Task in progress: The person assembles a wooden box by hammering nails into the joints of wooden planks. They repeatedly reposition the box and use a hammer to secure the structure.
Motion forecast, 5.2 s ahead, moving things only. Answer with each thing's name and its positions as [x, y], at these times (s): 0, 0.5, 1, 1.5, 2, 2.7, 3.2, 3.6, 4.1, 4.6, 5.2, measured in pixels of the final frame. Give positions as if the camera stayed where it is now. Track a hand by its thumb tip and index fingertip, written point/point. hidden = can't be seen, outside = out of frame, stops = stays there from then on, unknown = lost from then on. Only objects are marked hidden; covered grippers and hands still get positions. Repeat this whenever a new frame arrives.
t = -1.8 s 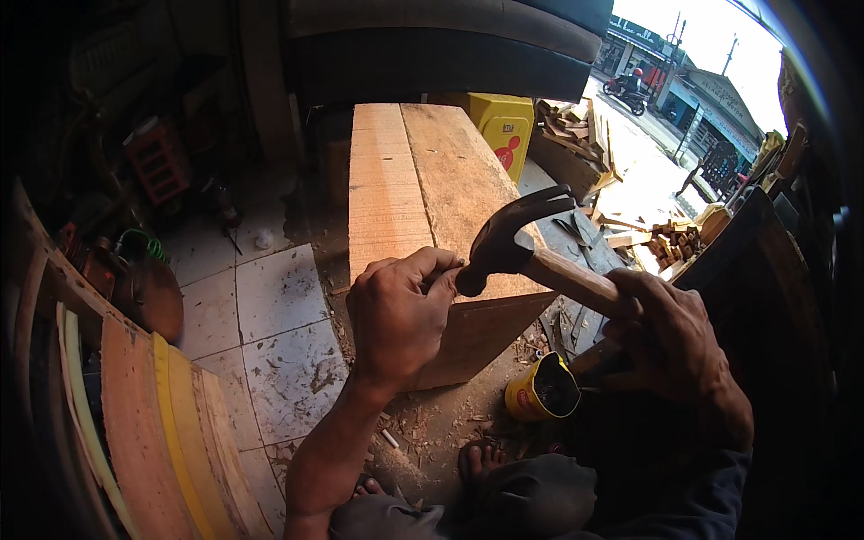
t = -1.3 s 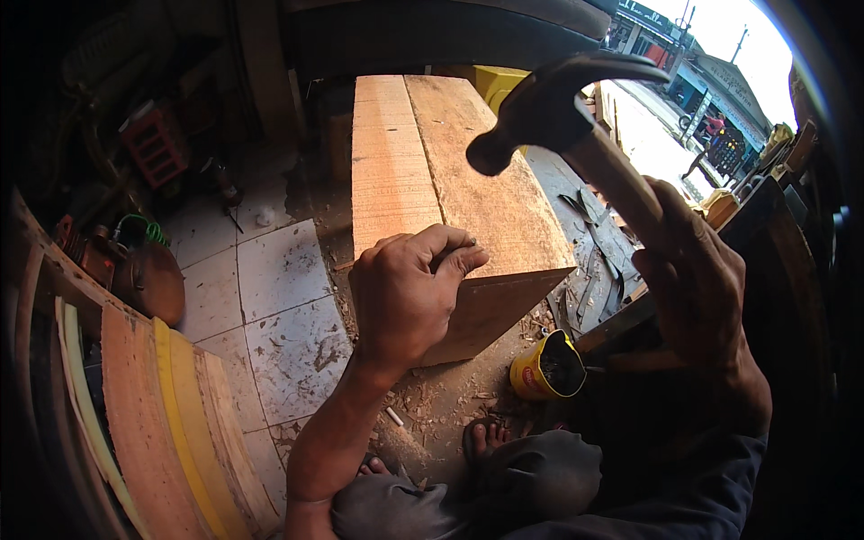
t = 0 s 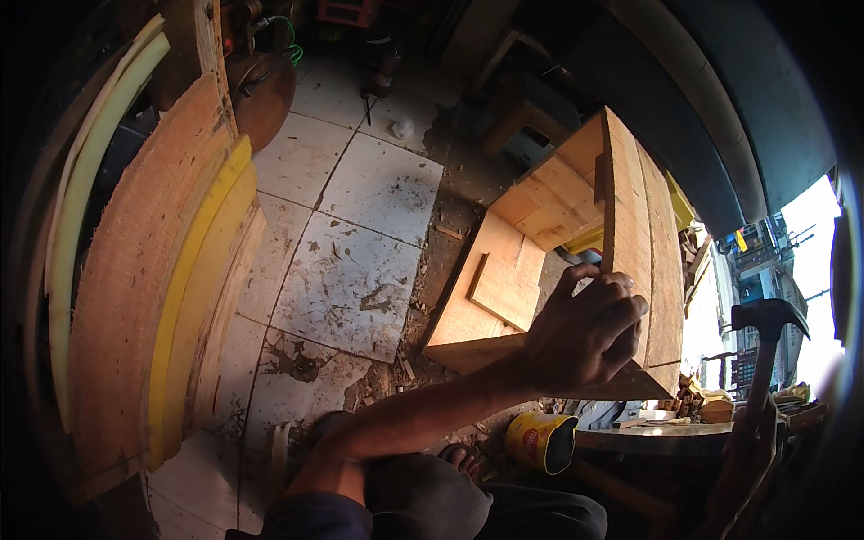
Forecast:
wooden plank box: [581, 250] [565, 250] [576, 255] [618, 257] [668, 294] [676, 309] [584, 237] [528, 189] [520, 187] [523, 190] [527, 191]
claw hammer with wooden handle: [764, 362] [772, 363] [766, 397] [673, 433] [679, 436] [663, 435] [646, 430] [630, 419] [614, 413] [510, 409] [517, 401]
left hand: [633, 326]/[639, 310] [634, 338]/[629, 313] [628, 338]/[629, 315] [616, 325]/[624, 305] [603, 311]/[609, 291] [589, 302]/[591, 270] [481, 128]/[495, 122] [404, 54]/[429, 56] [407, 54]/[432, 59] [397, 52]/[428, 74] [394, 50]/[425, 75]
right hand: [748, 413]/[761, 388] [755, 410]/[774, 382] [739, 443]/[749, 428] [648, 460]/[636, 454] [658, 467]/[636, 456] [645, 469]/[627, 458] [632, 460]/[612, 453] [622, 454]/[603, 447] [607, 450]/[589, 442] [514, 440]/[508, 429] [518, 437]/[513, 426]

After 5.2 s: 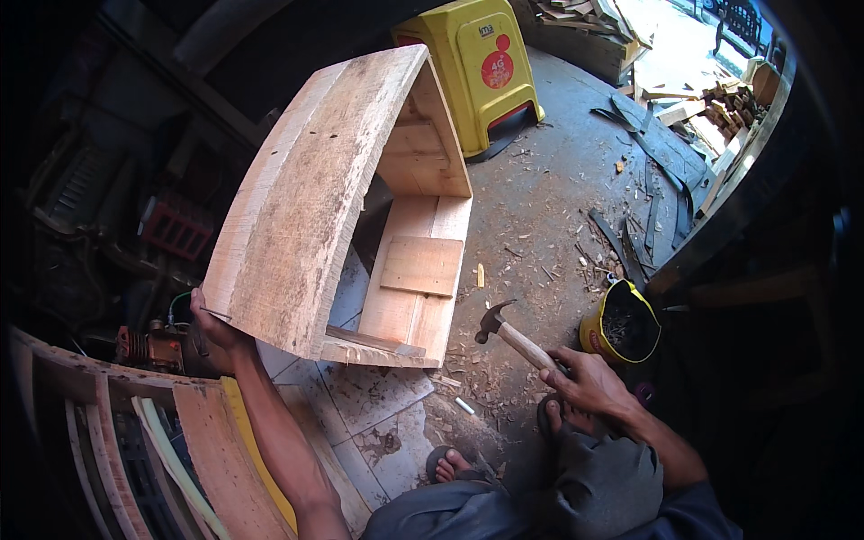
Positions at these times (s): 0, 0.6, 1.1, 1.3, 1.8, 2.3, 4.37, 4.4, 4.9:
wooden plank box: [337, 216] [334, 221] [330, 225] [334, 232] [330, 241] [333, 241] [336, 230] [336, 229] [338, 212]
claw hammer with wooden handle: [521, 343] [516, 347] [521, 349] [528, 343] [511, 363] [515, 374] [515, 375] [515, 375] [504, 315]
left hand: [192, 294]/[213, 276] [193, 289]/[215, 267] [226, 201]/[253, 215] [237, 189]/[256, 209] [229, 192]/[251, 201] [235, 191]/[252, 195] [237, 192]/[255, 194] [238, 192]/[255, 194] [231, 207]/[240, 228]
right hand: [545, 375]/[548, 360] [543, 376]/[546, 362] [548, 377]/[552, 363] [550, 371]/[555, 358] [530, 384]/[535, 377] [520, 394]/[532, 395] [522, 396]/[528, 396] [522, 396]/[529, 396] [509, 330]/[501, 350]

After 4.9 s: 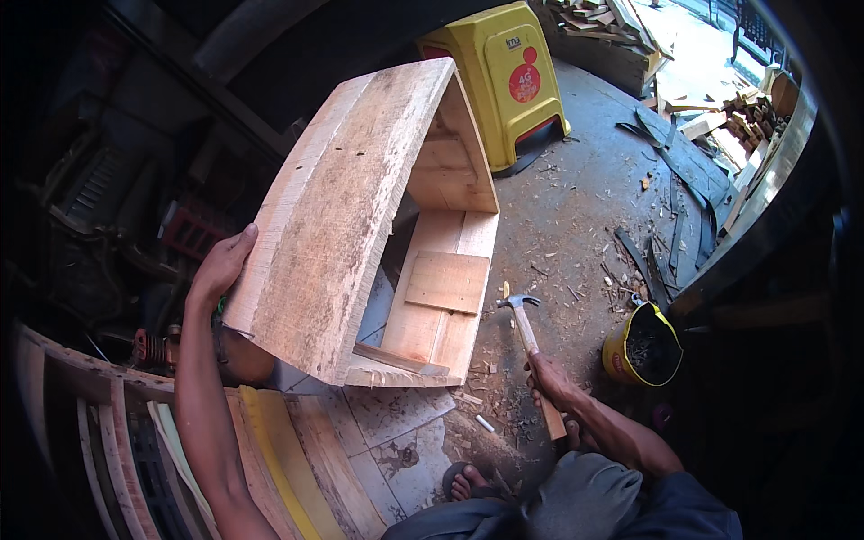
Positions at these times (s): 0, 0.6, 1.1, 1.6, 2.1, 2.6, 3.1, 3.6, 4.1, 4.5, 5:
wooden plank box: [362, 229] [363, 233] [374, 228] [373, 228] [377, 221] [375, 226] [396, 209] [407, 213] [408, 220] [403, 236] [419, 233]
claw hammer with wooden handle: [527, 335] [481, 234] [492, 239] [440, 223] [446, 221] [460, 216] [490, 220] [544, 379] [522, 351] [535, 370] [550, 355]
left hand: [253, 223]/[261, 243] [243, 237]/[249, 262] [246, 236]/[250, 258] [249, 243]/[256, 267] [246, 251]/[260, 276] [244, 241]/[264, 262] [248, 243]/[268, 254] [236, 243]/[277, 244] [233, 256]/[283, 243] [229, 266]/[280, 248] [234, 266]/[281, 247]
right hand: [531, 349]/[522, 369] [490, 224]/[475, 238] [494, 204]/[483, 207] [468, 186]/[456, 192] [438, 179]/[430, 183] [430, 162]/[414, 158] [467, 146]/[445, 158] [545, 356]/[537, 379] [549, 352]/[546, 389] [558, 361]/[555, 403] [568, 345]/[557, 379]

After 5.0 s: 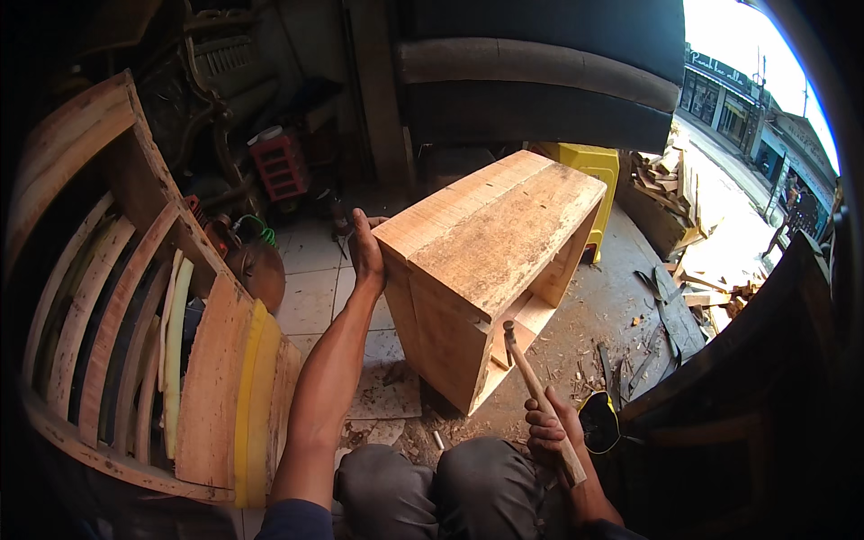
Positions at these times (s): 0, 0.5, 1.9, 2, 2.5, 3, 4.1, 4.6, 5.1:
wooden plank box: [483, 267] [485, 267] [485, 248] [487, 247] stops
claw hammer with wooden handle: [532, 382] [519, 346] [524, 294] [527, 296] [546, 309] [599, 180] [561, 150] [566, 159] [652, 171]
left hand: [351, 209]/[382, 221] [350, 218]/[380, 230] [348, 224]/[379, 233] [348, 225]/[381, 232] [365, 220]/[393, 224] [374, 216]/[399, 223] [385, 215]/[408, 226] [388, 214]/[409, 225] [366, 175]/[389, 193]
right hand: [545, 382]/[532, 398] [524, 334]/[517, 343] [535, 231]/[519, 227] [533, 229]/[517, 225] [550, 268]/[538, 283] [609, 186]/[620, 199] [576, 154]/[591, 174] [573, 163]/[588, 179] [669, 190]/[676, 193]

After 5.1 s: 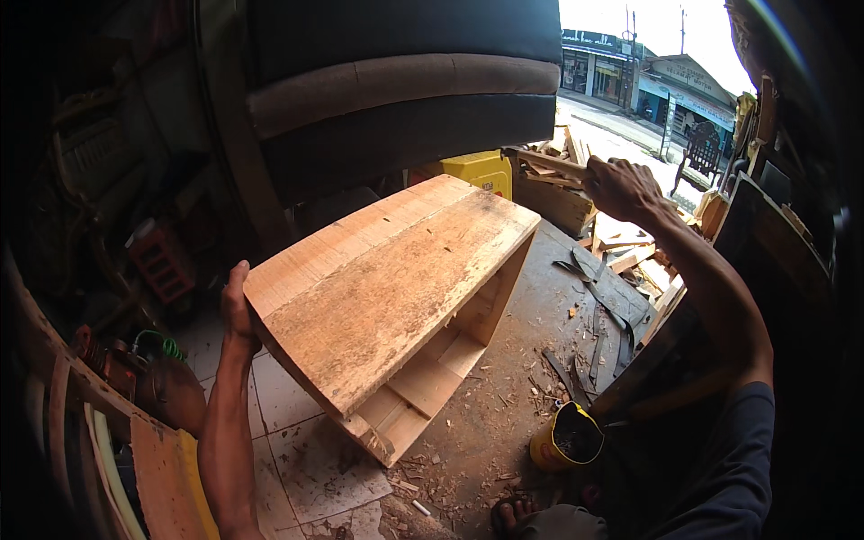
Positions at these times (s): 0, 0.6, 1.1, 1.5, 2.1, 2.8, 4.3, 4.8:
wooden plank box: [391, 304] [333, 342] [324, 345] [329, 344] [346, 355] [345, 370] [349, 352] [356, 344]
claw hammer with wooden handle: [551, 162] [529, 180] [440, 188] [459, 201] [569, 314] [512, 466] hidden hidden
pincers with yellowish handles: hidden hidden hidden hidden hidden hidden [591, 270] [484, 210]
left hand: [226, 264]/[258, 277] [164, 297]/[192, 310] [256, 265]/[243, 277] [257, 267]/[246, 284] [259, 269]/[250, 279] [265, 254]/[265, 273] [296, 269]/[285, 285] [306, 262]/[296, 285]
right hand: [575, 179]/[583, 178] [579, 175]/[561, 159] [467, 180]/[462, 167] [500, 203]/[485, 181] [584, 362]/[587, 346] [545, 496]/[543, 485] [630, 285]/[631, 278] [506, 187]/[500, 181]

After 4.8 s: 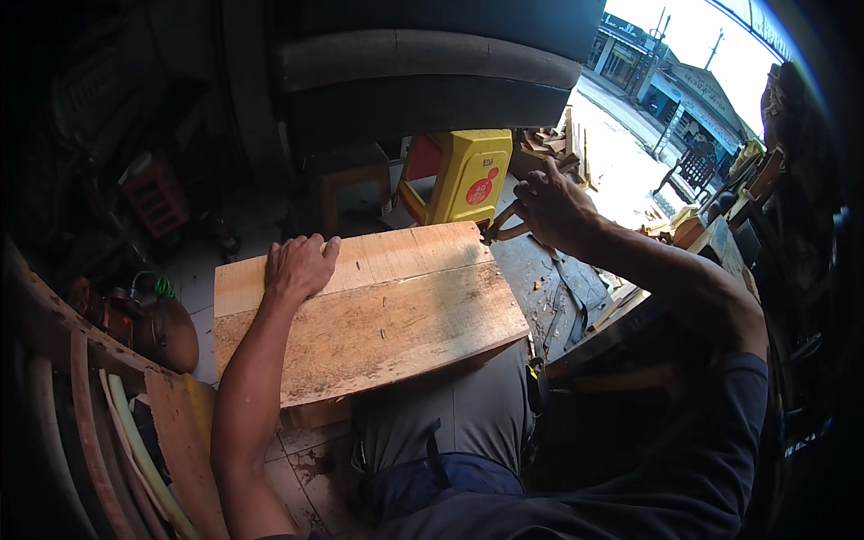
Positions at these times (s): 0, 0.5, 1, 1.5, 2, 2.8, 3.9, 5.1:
wooden plank box: [371, 317] [368, 322] [369, 321] [373, 312] [361, 305] [335, 313] [353, 311] [354, 301]
claw hammer with wooden handle: hidden hidden hidden hidden hidden [512, 452] [500, 358] [446, 399]
pincers with yellowish handles: [505, 227] [502, 234] [515, 245] [547, 353] [526, 458] hidden hidden hidden
left hand: [334, 239]/[318, 252] [336, 238]/[321, 251] [343, 235]/[326, 254] [332, 227]/[316, 244] [305, 234]/[294, 233] [179, 359]/[190, 348] [188, 360]/[201, 345] [210, 338]/[218, 327]
right hand: [530, 215]/[526, 204] [514, 207]/[508, 199] [543, 232]/[557, 233] [581, 368]/[585, 359] [521, 471]/[532, 468] [512, 460]/[515, 457] [481, 402]/[482, 395] [454, 385]/[444, 398]

